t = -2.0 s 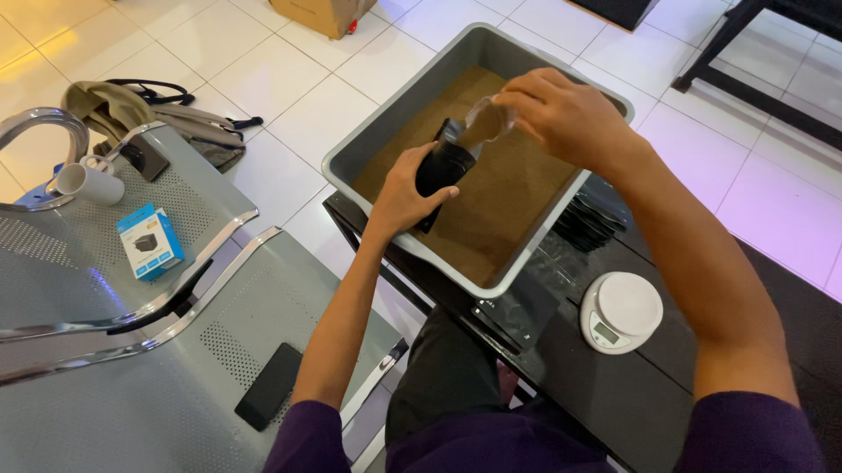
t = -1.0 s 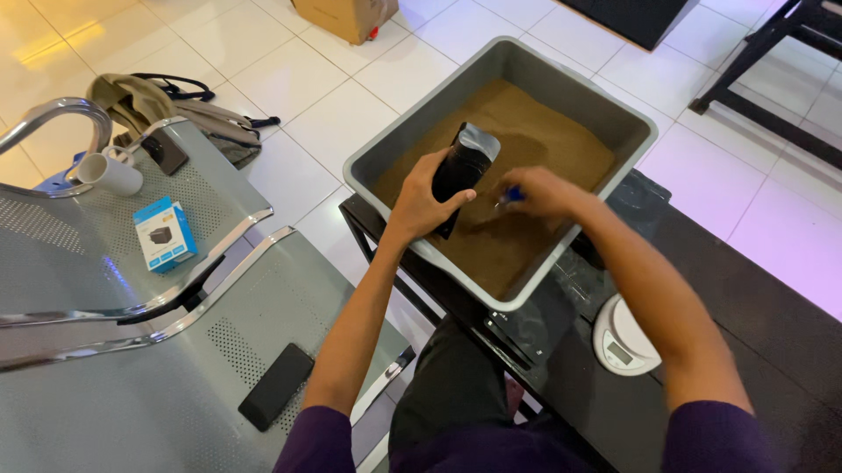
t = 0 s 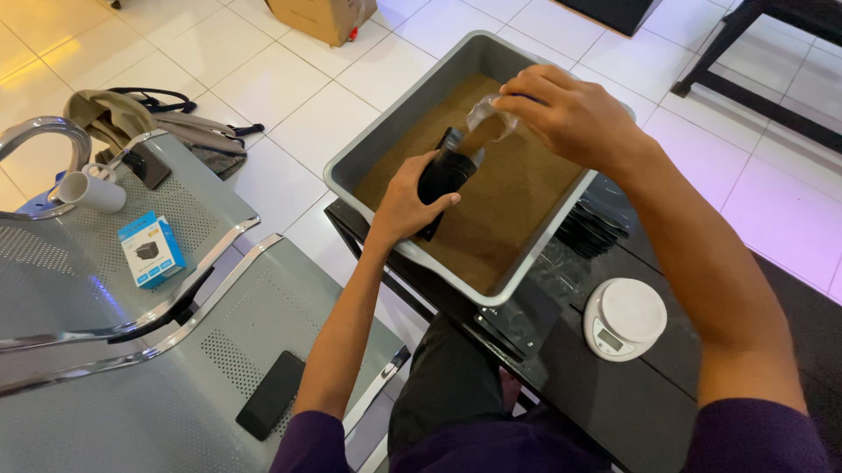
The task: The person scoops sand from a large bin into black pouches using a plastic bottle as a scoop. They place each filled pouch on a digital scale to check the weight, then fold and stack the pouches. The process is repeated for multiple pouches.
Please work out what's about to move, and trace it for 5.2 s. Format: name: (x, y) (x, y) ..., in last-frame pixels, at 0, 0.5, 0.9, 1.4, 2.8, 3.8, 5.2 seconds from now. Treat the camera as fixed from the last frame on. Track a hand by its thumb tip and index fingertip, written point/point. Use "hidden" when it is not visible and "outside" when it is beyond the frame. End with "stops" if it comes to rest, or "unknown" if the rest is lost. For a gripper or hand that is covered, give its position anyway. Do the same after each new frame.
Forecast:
black stand-up pouch: (445, 176) (443, 170) (443, 168) (443, 171) (444, 168) (441, 173) (754, 325)
clear bottle scoop with blue cap: (491, 122) (484, 201) (489, 195) (529, 113) (473, 205) (478, 119) (486, 228)
left hand: (456, 196)/(442, 152) (456, 192)/(431, 149) (457, 190)/(430, 147) (452, 190)/(433, 151) (455, 190)/(431, 149) (452, 190)/(437, 152) (717, 317)/(740, 308)
right hand: (525, 103)/(499, 103) (499, 191)/(493, 185) (490, 205)/(483, 188) (549, 126)/(535, 94) (475, 216)/(466, 202) (516, 97)/(480, 102) (745, 358)/(745, 355)

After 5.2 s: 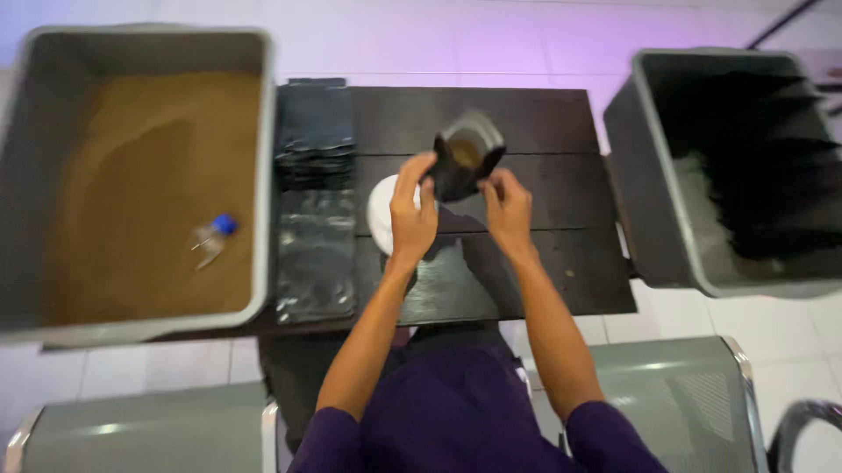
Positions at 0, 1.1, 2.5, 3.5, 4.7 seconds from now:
black stand-up pouch: (464, 158) (494, 214) (413, 185) (413, 185) (306, 155)
left hand: (426, 177)/(434, 158) (467, 212)/(470, 197) (320, 198)/(323, 185) (370, 201)/(362, 180) (305, 192)/(310, 191)
right hand: (485, 183)/(484, 181) (513, 224)/(521, 215) (474, 193)/(471, 184) (444, 202)/(443, 191) (357, 221)/(379, 166)

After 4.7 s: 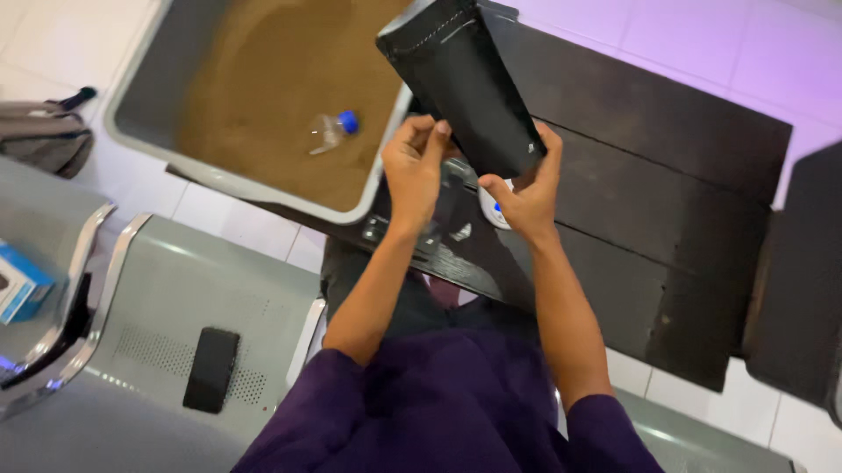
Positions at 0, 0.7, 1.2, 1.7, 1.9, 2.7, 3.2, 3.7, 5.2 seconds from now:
black stand-up pouch: (463, 87) (409, 127) (403, 126) (408, 123) (429, 127) (550, 158) (550, 166) (550, 166) (412, 115)
left hand: (442, 125)/(447, 126) (422, 159)/(423, 161) (417, 159)/(418, 157) (394, 148)/(402, 147) (407, 150)/(411, 147) (507, 159)/(510, 137) (464, 146)/(475, 138) (486, 151)/(488, 133) (408, 140)/(413, 128)
right hand: (484, 177)/(532, 127) (436, 167)/(468, 113) (434, 164)/(458, 104) (442, 173)/(473, 137) (447, 181)/(479, 141) (525, 195)/(572, 157) (583, 194)/(594, 176) (576, 188)/(584, 174) (444, 148)/(465, 80)

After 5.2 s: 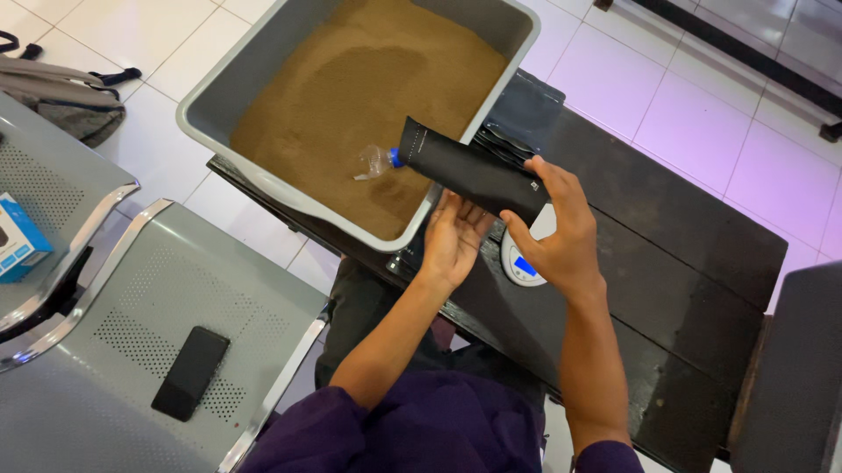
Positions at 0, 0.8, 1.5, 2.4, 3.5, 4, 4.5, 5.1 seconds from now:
black stand-up pouch: (471, 171) (478, 180) (579, 228) (573, 229) (576, 227) (553, 197) (487, 174) (473, 170)
left hand: (455, 190)/(463, 180) (451, 190)/(460, 182) (558, 212)/(571, 207) (487, 180)/(504, 177) (523, 204)/(529, 187) (517, 198)/(518, 193) (456, 187)/(462, 186) (446, 186)/(458, 184)
right hand: (504, 208)/(540, 156) (500, 230)/(537, 182) (547, 253)/(584, 229) (595, 265)/(606, 248) (588, 253)/(596, 248) (562, 244)/(589, 225) (511, 228)/(565, 188) (501, 213)/(546, 160)

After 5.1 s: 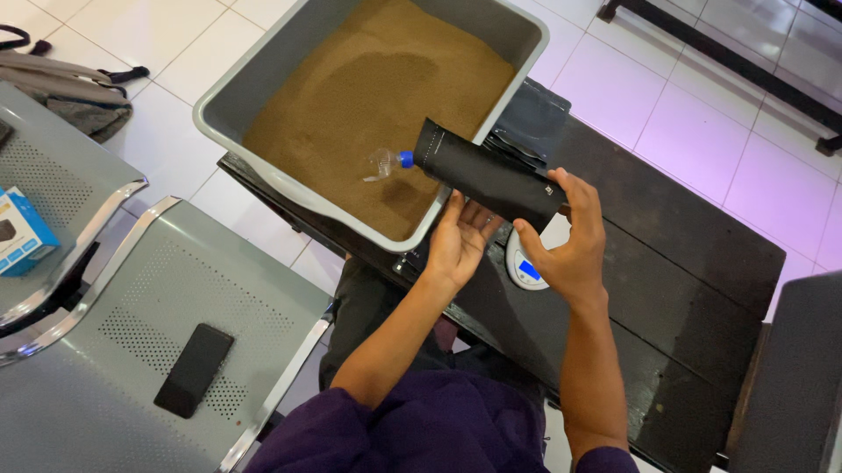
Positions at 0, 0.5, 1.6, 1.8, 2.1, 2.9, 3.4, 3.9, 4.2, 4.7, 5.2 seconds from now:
black stand-up pouch: (488, 175) (489, 178) (596, 229) (594, 231) (594, 230) (594, 230) (594, 230) (594, 230) (590, 231) (537, 183) (495, 171)
left hand: (458, 191)/(470, 188) (459, 191)/(472, 189) (578, 209)/(585, 208) (570, 217)/(575, 189) (485, 181)/(501, 171) (496, 187)/(504, 177) (523, 189)/(533, 179) (543, 219)/(549, 202) (555, 219)/(557, 211) (499, 196)/(500, 193) (481, 196)/(481, 188)
right hand: (517, 217)/(563, 167) (520, 220)/(565, 169) (559, 258)/(588, 237) (558, 259)/(608, 226) (620, 266)/(631, 250) (596, 265)/(608, 252) (602, 262)/(609, 249) (599, 264)/(604, 252) (596, 259)/(603, 253) (533, 244)/(599, 217) (523, 212)/(558, 166)

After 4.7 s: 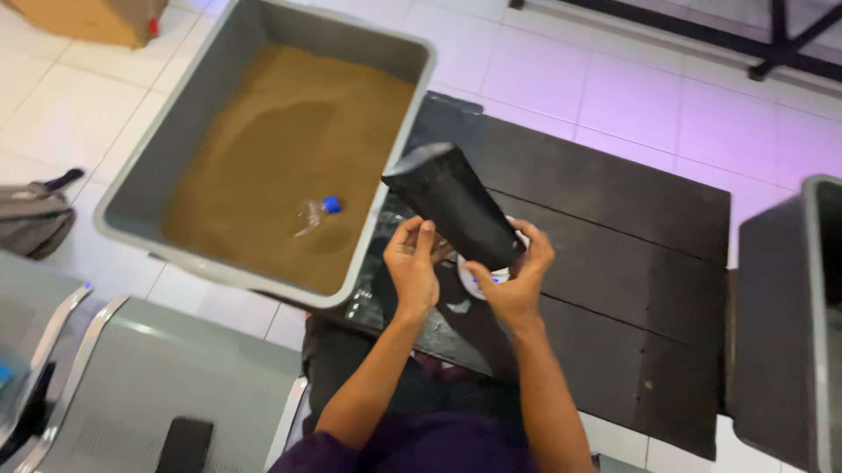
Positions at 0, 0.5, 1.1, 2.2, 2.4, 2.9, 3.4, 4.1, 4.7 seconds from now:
black stand-up pouch: (454, 206) (407, 208) (392, 203) (391, 197) (401, 198) (488, 214) (527, 233) stops
left hand: (428, 224)/(428, 220) (410, 228)/(408, 221) (406, 226)/(398, 207) (406, 226)/(397, 207) (401, 225)/(396, 211) (448, 216)/(457, 205) (495, 229)/(504, 219) (433, 213)/(441, 205) (458, 220)/(460, 208)
right hand: (465, 267)/(520, 225) (438, 244)/(454, 195) (424, 239)/(429, 184) (422, 234)/(424, 181) (428, 242)/(446, 188) (473, 256)/(493, 228) (505, 266)/(530, 234) (558, 255)/(566, 235) (549, 255)/(559, 241)

